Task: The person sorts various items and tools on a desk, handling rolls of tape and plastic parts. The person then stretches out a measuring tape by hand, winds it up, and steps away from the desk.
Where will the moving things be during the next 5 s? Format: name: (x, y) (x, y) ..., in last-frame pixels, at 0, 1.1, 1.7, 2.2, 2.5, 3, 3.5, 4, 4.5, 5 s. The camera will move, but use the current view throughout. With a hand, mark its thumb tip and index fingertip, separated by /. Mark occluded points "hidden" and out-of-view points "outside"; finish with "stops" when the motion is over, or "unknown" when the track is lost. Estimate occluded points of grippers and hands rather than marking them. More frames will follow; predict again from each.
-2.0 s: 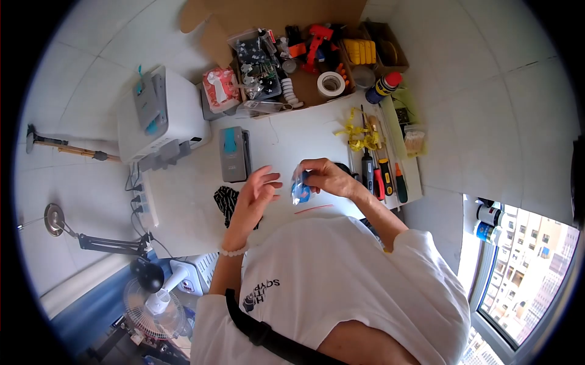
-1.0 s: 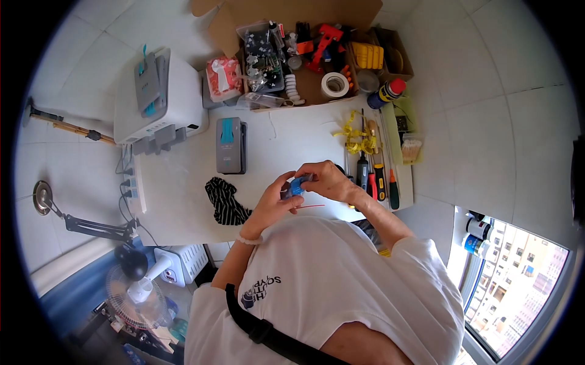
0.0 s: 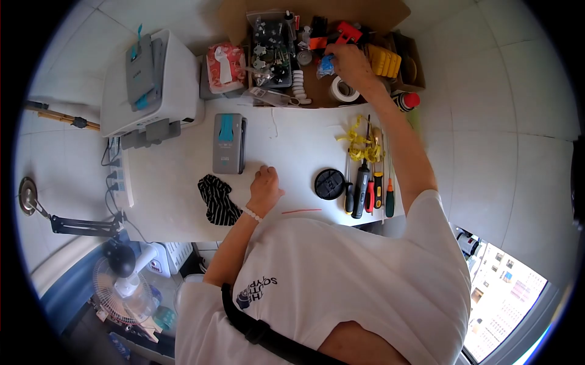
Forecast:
small clear bag of blue parts: (325, 66) hidden (313, 82) stops
black round plastic disc: (329, 184) (329, 184) (329, 184) (327, 187) (317, 199) (310, 186) (317, 155) (318, 137) (322, 125) (336, 106)
right hand: (337, 59)/(330, 52) (312, 84)/(310, 83) (332, 167)/(327, 160) (335, 191)/(322, 173) (327, 187)/(322, 168) (324, 179)/(325, 176) (333, 155)/(335, 153) (333, 143)/(335, 138) (338, 134)/(339, 127) (348, 118)/(353, 113)

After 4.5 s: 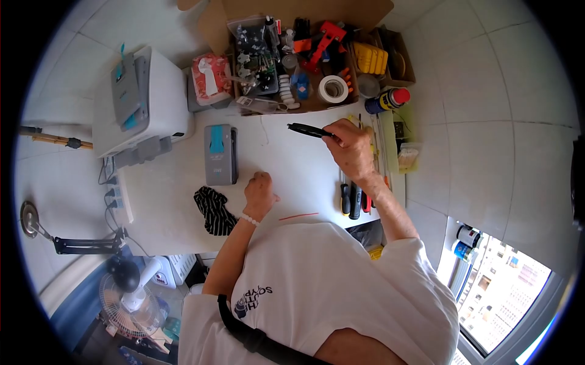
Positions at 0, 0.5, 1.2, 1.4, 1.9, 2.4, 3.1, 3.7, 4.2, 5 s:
black round plastic disc: (310, 130) (323, 110) (305, 81) (299, 78) (301, 83) (303, 82) (319, 82) (294, 100) (291, 106) (299, 97)
flat clear plastic package: (259, 105) (259, 105) (259, 105) (259, 105) (259, 105) (259, 105) (259, 105) (259, 105) (262, 106) (270, 108)
left hand: (274, 197)/(266, 182) (274, 198)/(267, 182) (274, 196)/(267, 179) (275, 197)/(266, 179) (274, 197)/(266, 179) (274, 196)/(266, 179) (272, 195)/(267, 183) (275, 189)/(266, 179) (239, 120)/(246, 103) (250, 121)/(256, 114)
right hand: (326, 139)/(327, 131) (336, 121)/(340, 115) (307, 90)/(312, 87) (303, 91)/(304, 88) (301, 96)/(299, 94) (306, 90)/(312, 91) (334, 85)/(337, 84) (311, 102)/(312, 95) (311, 108)/(311, 103) (319, 103)/(319, 99)

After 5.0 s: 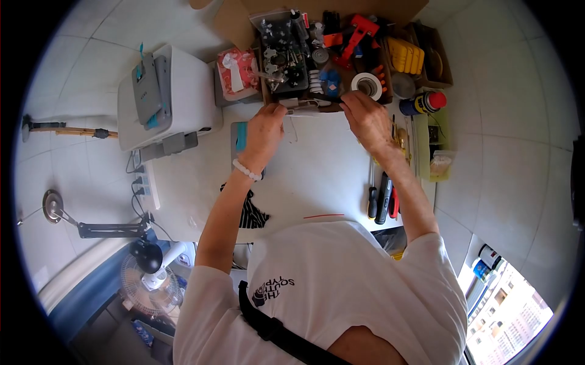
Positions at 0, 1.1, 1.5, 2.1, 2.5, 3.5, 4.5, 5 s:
black round plastic disc: (327, 98) (331, 107) (337, 106) (346, 105) (345, 105) (345, 105) hidden hidden
flat clear plastic package: (298, 107) (294, 105) (296, 105) (284, 105) stops
left hand: (277, 120)/(282, 113) (266, 111)/(267, 107) (269, 114)/(272, 102) (329, 121)/(334, 95) (325, 113)/(332, 103) (324, 129)/(328, 112) (297, 221)/(296, 209) (297, 221)/(295, 207)
right hand: (349, 105)/(348, 101) (359, 112)/(350, 108) (362, 110)/(355, 106) (369, 113)/(363, 107) (367, 123)/(358, 106) (364, 137)/(359, 123) (401, 174)/(406, 163) (393, 162)/(393, 156)

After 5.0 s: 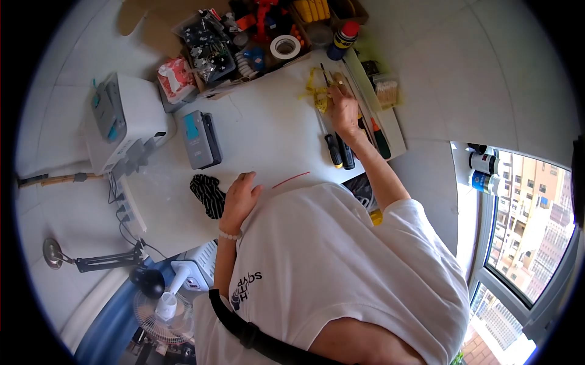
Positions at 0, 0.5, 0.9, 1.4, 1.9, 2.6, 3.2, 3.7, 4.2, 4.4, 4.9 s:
yellow measuring tape: (321, 94) (306, 121) (297, 134) (287, 138) (253, 166) (207, 214) (212, 211) (220, 215) (215, 207) (197, 238) (197, 255)
left hand: (260, 187)/(254, 174) (274, 177)/(266, 156) (268, 177)/(265, 170) (252, 188)/(246, 180) (252, 187)/(257, 183) (206, 250)/(216, 251) (178, 286)/(182, 288) (120, 319)/(120, 315) (124, 286)/(123, 281) (194, 244)/(205, 240) (191, 242)/(201, 239)
right hand: (332, 99)/(328, 93) (275, 171)/(269, 163) (316, 129)/(309, 123) (286, 157)/(285, 156) (261, 142)/(254, 139) (246, 77)/(212, 71) (293, 111)/(290, 108) (280, 173)/(281, 171) (280, 162)/(270, 150) (210, 218)/(196, 209) (198, 241)/(193, 233)

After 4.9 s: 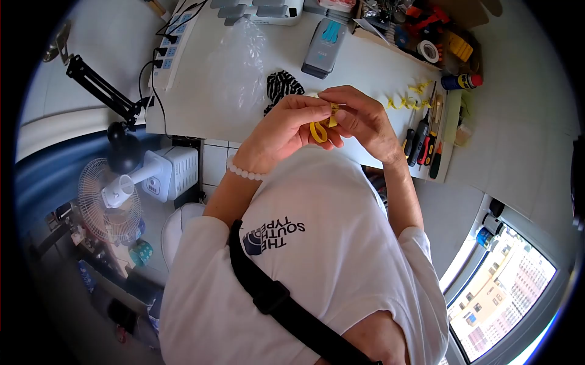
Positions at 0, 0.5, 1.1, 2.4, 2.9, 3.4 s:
yellow measuring tape: (324, 123) (322, 157) (340, 138) (342, 118) (336, 118) (336, 118)
gray padded swivel chair: (179, 233) (179, 233) (179, 233) (192, 259) (193, 258) (211, 263)
left hand: (325, 105)/(341, 112) (326, 143)/(336, 146) (331, 180)/(334, 185) (252, 254)/(246, 250) (254, 248)/(250, 246) (277, 247)/(273, 245)
right hand: (336, 111)/(326, 100) (331, 138)/(322, 125) (341, 132)/(343, 134) stops

